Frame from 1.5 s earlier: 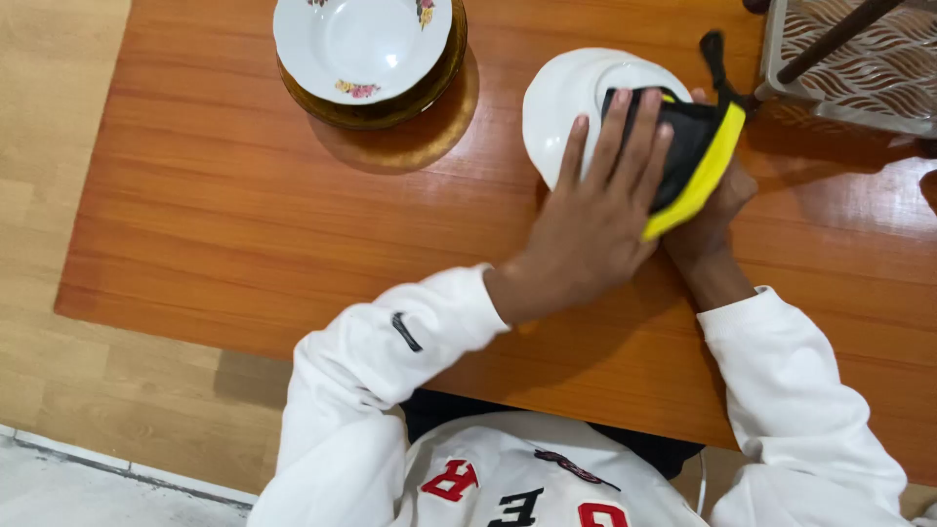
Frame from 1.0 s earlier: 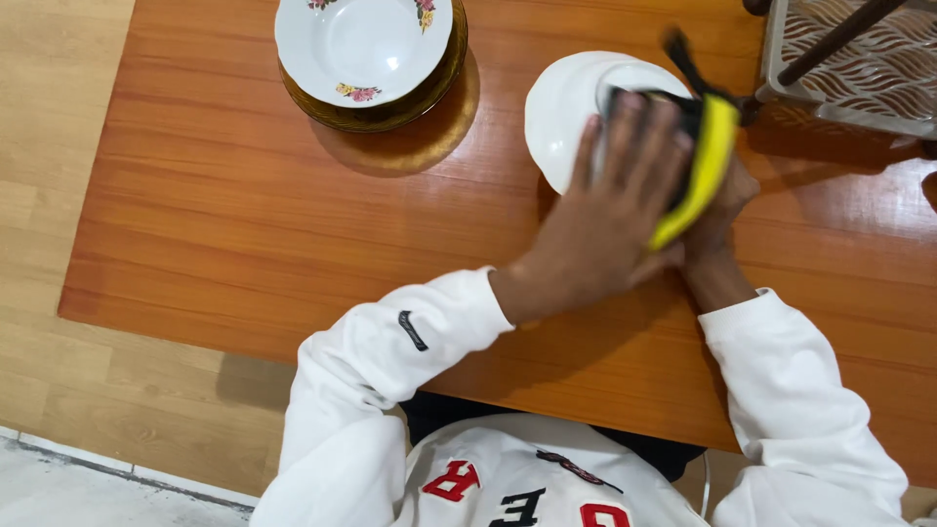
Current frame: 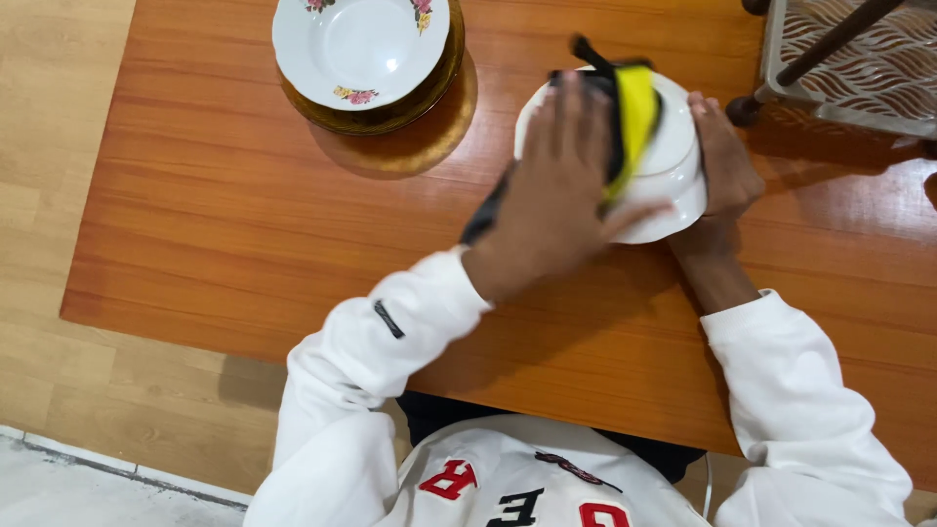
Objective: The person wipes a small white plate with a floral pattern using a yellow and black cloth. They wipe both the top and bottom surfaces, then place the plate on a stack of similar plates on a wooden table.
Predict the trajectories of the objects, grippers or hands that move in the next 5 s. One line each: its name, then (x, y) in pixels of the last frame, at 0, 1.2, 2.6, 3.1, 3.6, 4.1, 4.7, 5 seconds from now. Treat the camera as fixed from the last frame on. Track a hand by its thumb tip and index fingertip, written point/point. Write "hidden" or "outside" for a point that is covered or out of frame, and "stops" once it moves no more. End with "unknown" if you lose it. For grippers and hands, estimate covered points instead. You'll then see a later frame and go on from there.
white plate with orange flowers: (615, 154) (664, 158) (653, 150) (696, 86) (635, 106) (629, 121) (648, 115) (623, 125)
yellow and black cloth: (603, 135) (636, 148) (594, 117) (615, 166) (597, 233) (598, 224) (611, 214) (566, 198)
left hand: (663, 204)/(594, 91) (596, 150)/(637, 114) (561, 115)/(576, 93) (635, 187)/(642, 191) (615, 215)/(616, 244) (602, 207)/(619, 206) (661, 236)/(666, 214) (584, 118)/(563, 84)
right hand: (661, 138)/(696, 104) (681, 138)/(695, 109) (671, 140)/(703, 105) (711, 98)/(713, 101) (648, 126)/(691, 79) (646, 119)/(678, 84) (654, 126)/(682, 89) (650, 138)/(676, 87)

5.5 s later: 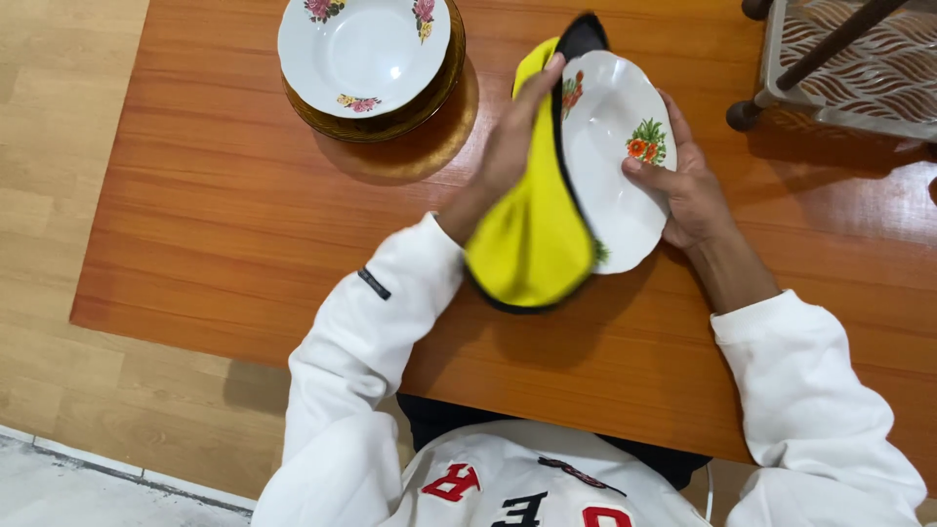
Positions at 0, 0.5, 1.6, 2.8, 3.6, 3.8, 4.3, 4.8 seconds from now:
white plate with orange flowers: (615, 161) (631, 143) (616, 131) (639, 122) (618, 173) (629, 149) (628, 164) (610, 129)
yellow and black cloth: (539, 198) (583, 194) (564, 183) (593, 175) (559, 165) (563, 162) (562, 147) (540, 189)
left hand: (543, 82)/(564, 56) (572, 119)/(600, 94) (569, 140)/(565, 124) (604, 200)/(615, 151) (571, 69)/(574, 76) (576, 176)/(594, 155) (560, 175)/(585, 145) (589, 185)/(552, 142)
right hand: (628, 173)/(653, 92) (636, 162)/(661, 87) (662, 146)/(683, 114) (649, 146)/(670, 108) (624, 153)/(652, 111) (645, 141)/(673, 115) (639, 143)/(662, 112) (656, 135)/(685, 97)

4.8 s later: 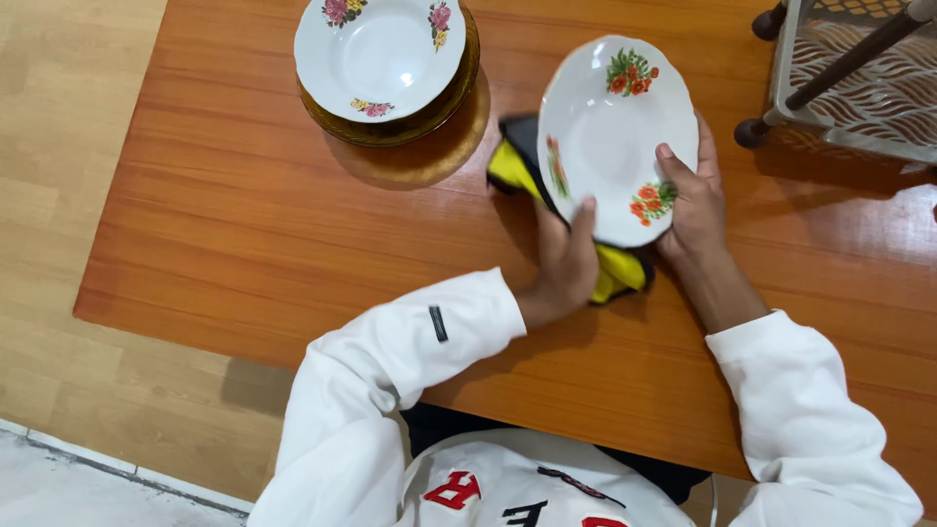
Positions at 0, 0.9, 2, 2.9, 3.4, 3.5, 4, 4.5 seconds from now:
white plate with orange flowers: (618, 141) (623, 191) (631, 143) (620, 191) (623, 191) (634, 175) (629, 179) (633, 164)
yellow and black cloth: (549, 198) (559, 117) (562, 177) (550, 116) (565, 172) (573, 183) (564, 191) (552, 154)
left hand: (598, 196)/(562, 152) (548, 165)/(565, 140) (622, 213)/(609, 180) (549, 158)/(562, 111) (558, 157)/(590, 138) (575, 202)/(602, 163) (573, 133)/(590, 139) (598, 217)/(582, 157)
right hand: (664, 148)/(693, 111) (642, 176)/(664, 120) (661, 166)/(677, 114) (634, 192)/(646, 121) (638, 188)/(653, 121) (642, 184)/(660, 117) (676, 160)/(671, 133) (654, 165)/(673, 112)

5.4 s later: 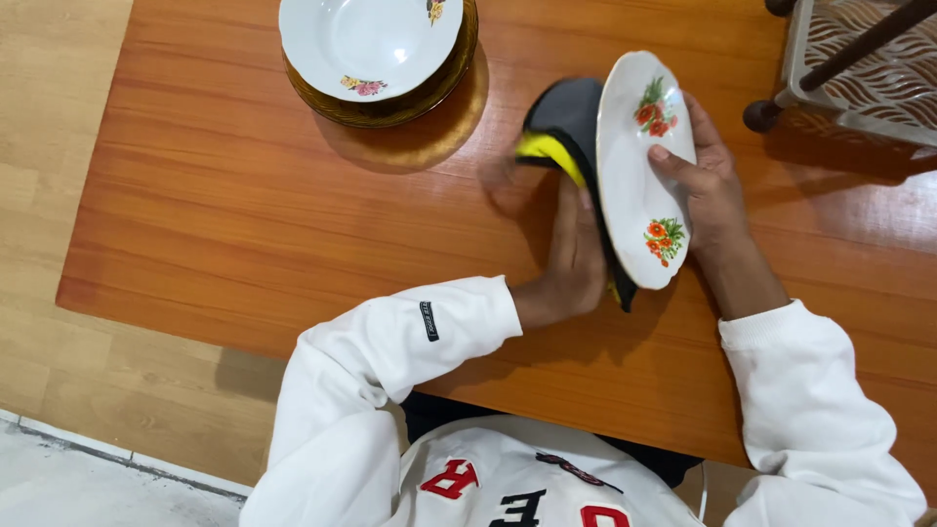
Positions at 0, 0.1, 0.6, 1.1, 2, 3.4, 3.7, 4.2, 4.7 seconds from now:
white plate with orange flowers: (646, 168) (648, 159) (646, 167) (629, 186) (669, 152) (661, 79) (654, 93) (666, 72) (643, 162)
yellow and black cloth: (574, 154) (582, 157) (566, 154) (546, 96) (611, 186) (668, 195) (648, 193) (660, 179) (605, 147)
left hand: (587, 201)/(599, 157) (592, 179)/(613, 142) (581, 138)/(568, 85) (541, 159)/(580, 113) (626, 189)/(634, 172) (593, 172)/(626, 119) (600, 152)/(607, 96) (623, 157)/(632, 91) (587, 157)/(570, 103)
right hand: (653, 159)/(672, 94) (651, 158)/(673, 94) (734, 135)/(694, 101) (634, 164)/(650, 101) (668, 140)/(686, 96) (682, 135)/(651, 96) (690, 132)/(661, 93) (689, 130)/(669, 95) (657, 147)/(684, 91)

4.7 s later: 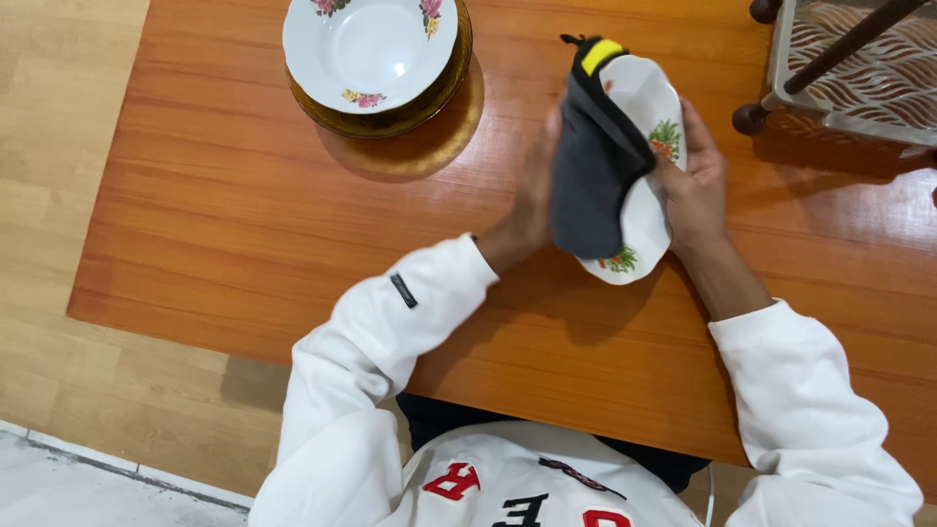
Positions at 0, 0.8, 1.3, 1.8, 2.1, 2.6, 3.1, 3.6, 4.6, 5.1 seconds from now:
white plate with orange flowers: (637, 168) (652, 151) (636, 115) (619, 171) (650, 126) (651, 125) (602, 196) (625, 174) (704, 131) (791, 185)
yellow and black cloth: (597, 154) (618, 168) (577, 114) (591, 136) (616, 175) (605, 157) (579, 137) (598, 126) (685, 222) (664, 235)
left hand: (580, 164)/(562, 113) (603, 178)/(608, 114) (558, 98)/(566, 71) (582, 101)/(601, 94) (622, 189)/(611, 135) (607, 165)/(604, 141) (555, 99)/(584, 114) (565, 107)/(581, 77) (689, 239)/(674, 120) (650, 284)/(672, 240)
right hand: (649, 154)/(674, 100) (656, 148)/(688, 91) (667, 156)/(678, 99) (644, 151)/(667, 94) (662, 138)/(702, 82) (666, 136)/(712, 76) (632, 167)/(653, 105) (641, 154)/(668, 94) (673, 201)/(657, 192) (636, 168)/(652, 189)

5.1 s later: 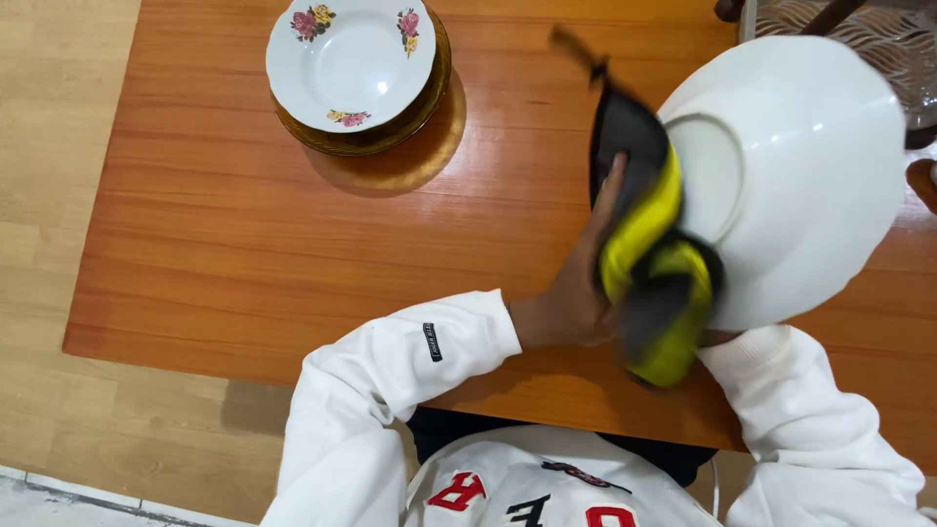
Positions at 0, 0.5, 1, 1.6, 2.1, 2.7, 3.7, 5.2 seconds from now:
white plate with orange flowers: (769, 179) (615, 217) (701, 125) (796, 182) (725, 222) (726, 206) (680, 219) (854, 52)
yellow and black cloth: (651, 234) (625, 73) (565, 98) (670, 190) (713, 244) (692, 234) (710, 280) (365, 205)
left hand: (641, 282)/(659, 238) (585, 131)/(619, 116) (586, 154)/(620, 161) (622, 227)/(642, 202) (691, 266)/(763, 272) (676, 263)/(742, 263) (678, 307)/(746, 319) (349, 124)/(352, 166)
right hand: (619, 171)/(636, 190) (623, 155)/(623, 177) (788, 90)/(792, 101) outside/(876, 171) (842, 195)/(813, 175) (843, 214)/(824, 167) (808, 220)/(785, 183) (928, 77)/(914, 59)

